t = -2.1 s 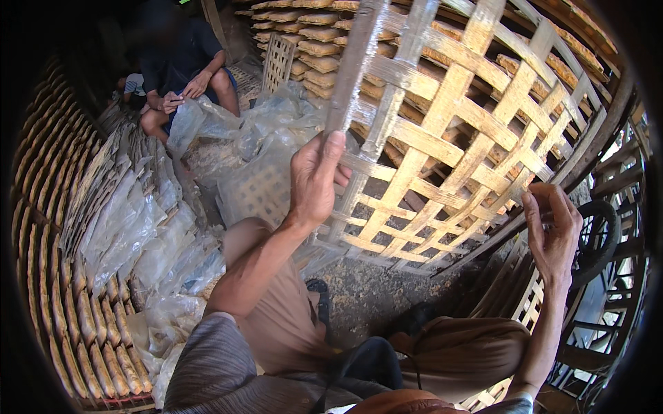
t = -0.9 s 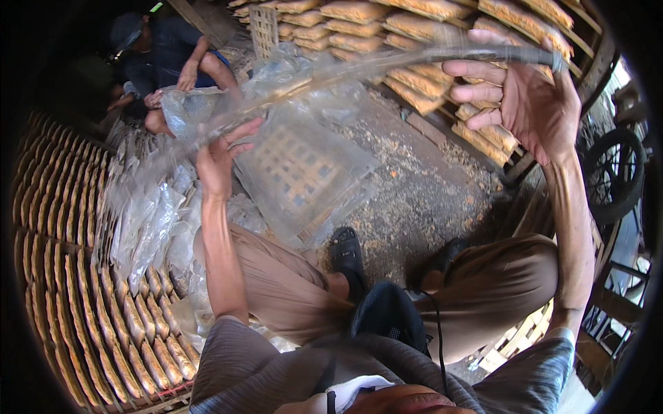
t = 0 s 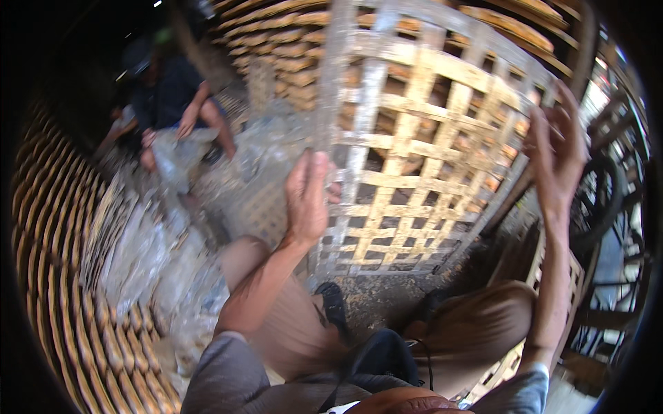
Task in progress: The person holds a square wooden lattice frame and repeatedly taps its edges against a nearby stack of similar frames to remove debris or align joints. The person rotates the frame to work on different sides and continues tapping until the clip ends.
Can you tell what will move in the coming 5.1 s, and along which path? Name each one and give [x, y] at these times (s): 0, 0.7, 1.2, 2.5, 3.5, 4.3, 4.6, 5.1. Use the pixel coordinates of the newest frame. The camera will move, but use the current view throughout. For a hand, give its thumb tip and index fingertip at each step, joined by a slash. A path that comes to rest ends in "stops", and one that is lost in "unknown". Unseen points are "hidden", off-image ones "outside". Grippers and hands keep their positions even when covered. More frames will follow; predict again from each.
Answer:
woven bamboo lattice tray with grey rim: [425, 155] [429, 154] [421, 176] [399, 193] [389, 173] [395, 177] [398, 181] [391, 173]
left hand: [316, 153]/[333, 165] [292, 162]/[312, 175] [333, 150]/[327, 132] [291, 122]/[304, 133] [282, 119]/[294, 130] [285, 124]/[298, 133] [303, 124]/[314, 132] [286, 126]/[297, 131]
right hand: [533, 112]/[553, 85] [564, 96]/[543, 91] [562, 120]/[555, 107] [499, 134]/[489, 126] [479, 174]/[477, 167] [488, 169]/[488, 151] [493, 173]/[496, 167] [501, 178]/[510, 176]

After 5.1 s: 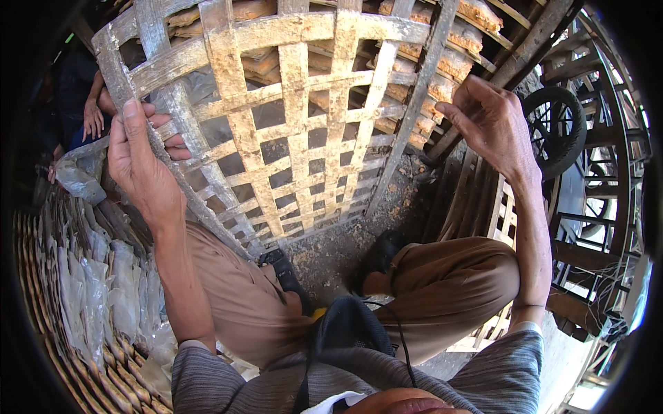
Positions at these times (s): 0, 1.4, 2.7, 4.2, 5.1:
woven bamboo lattice tray with grey rim: [285, 119] [287, 150] [275, 105] [271, 117] [274, 120]
left hand: [129, 109]/[152, 105] [141, 96]/[160, 90] [129, 106]/[154, 114] [114, 116]/[143, 122] [131, 113]/[152, 107]
right hand: [447, 104]/[458, 102] [388, 145]/[393, 139] [445, 78]/[455, 60] [413, 98]/[408, 94] [383, 153]/[382, 145]

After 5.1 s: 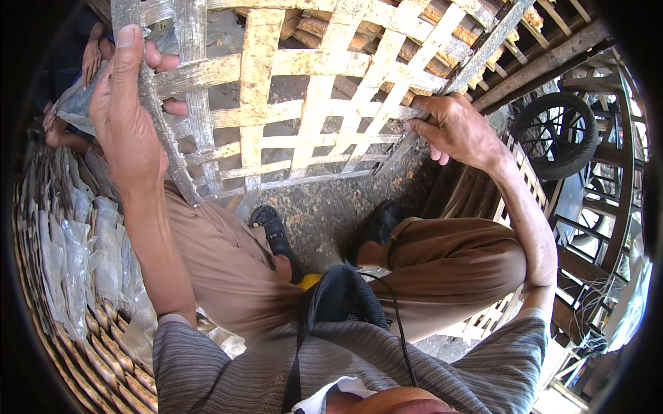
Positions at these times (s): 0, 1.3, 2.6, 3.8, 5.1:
woven bamboo lattice tray with grey rim: [306, 64] [316, 72] [279, 81] [291, 92] [298, 18]
left hand: [126, 39]/[154, 35] [143, 30]/[146, 54] [182, 15]/[177, 41] [158, 15]/[161, 36] [127, 37]/[145, 51]
right hand: [413, 124]/[412, 115] [410, 134]/[405, 117] [402, 149]/[428, 156] [399, 146]/[418, 144] [501, 34]/[471, 13]

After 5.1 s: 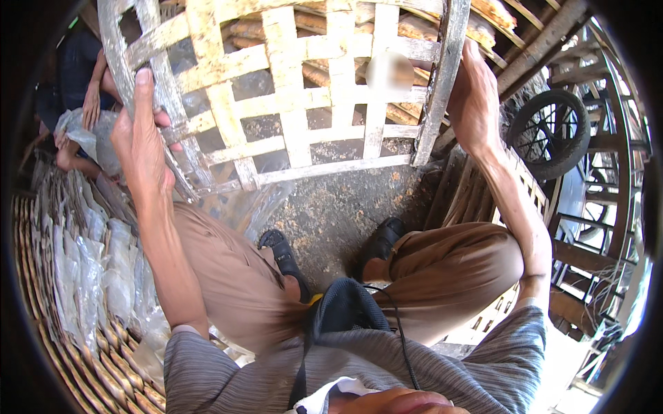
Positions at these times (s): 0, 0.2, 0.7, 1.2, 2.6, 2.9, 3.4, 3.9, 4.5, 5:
woven bamboo lattice tray with grey rim: [290, 57] [276, 23] [96, 16] [101, 58] [190, 8] [209, 2] [220, 18] [226, 27] [239, 27] [246, 20]
left hand: [145, 71]/[160, 84] [100, 77]/[100, 73] [255, 67]/[253, 55] [233, 131]/[228, 124] [319, 139]/[308, 123] [321, 140]/[314, 126] [298, 161]/[292, 146] [306, 157]/[308, 142] [317, 155]/[320, 140] [299, 166]/[299, 163]
right hand: [465, 46]/[440, 31] [471, 5]/[430, 12] outside outside/[282, 27] [479, 89]/[415, 73] [482, 100]/[423, 81] [499, 101]/[440, 79] [500, 103]/[449, 82] [505, 111]/[463, 89] [502, 106]/[458, 86]

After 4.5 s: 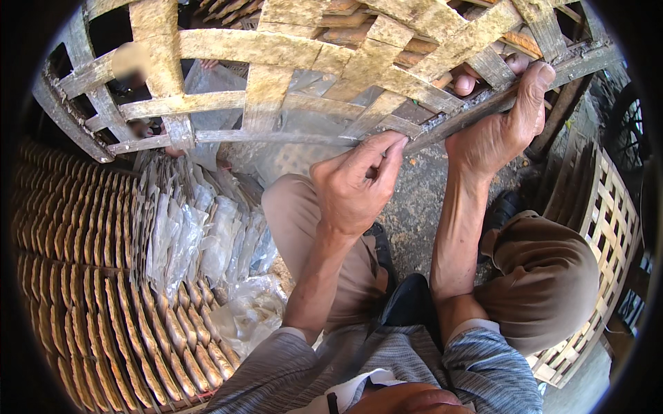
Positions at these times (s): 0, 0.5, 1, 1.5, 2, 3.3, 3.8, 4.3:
woven bamboo lattice tray with grey rim: [306, 43] [308, 38] [305, 39] [307, 40] [314, 48] [304, 85] [383, 167] [385, 178]
left hand: [395, 143]/[395, 129] [382, 154]/[380, 150] [387, 157]/[392, 136] [374, 160]/[387, 144] [379, 171]/[376, 168] [267, 181]/[277, 171] [344, 227]/[352, 224] [341, 229]/[347, 229]
right hand: [552, 83]/[508, 68] [549, 78]/[504, 66] [549, 78]/[508, 66] [548, 75]/[503, 64] [528, 64]/[485, 57] outside [445, 106]/[459, 122] [448, 144]/[463, 156]

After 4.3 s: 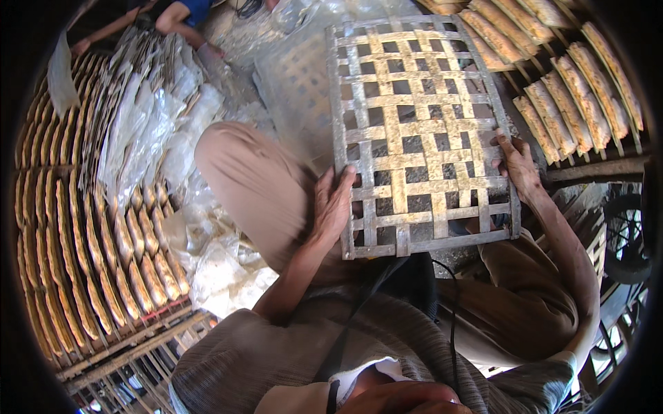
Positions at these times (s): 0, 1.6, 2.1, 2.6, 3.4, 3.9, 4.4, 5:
woven bamboo lattice tray with grey rim: [420, 129] [434, 116] [447, 103] [459, 100] [459, 107] [454, 105] [446, 100] [452, 103]
left hand: [352, 166]/[355, 167] outside [515, 15]/[500, 17] [540, 22]/[522, 34] [539, 43]/[528, 33] [531, 36]/[519, 26] [526, 31]/[513, 15] [531, 42]/[517, 20]
right hand: [496, 132]/[496, 146] [500, 106]/[496, 89] [520, 99]/[524, 86] [536, 84]/[543, 85] [547, 78]/[569, 63] [534, 94]/[548, 55] [532, 98]/[545, 64] [550, 80]/[550, 75]

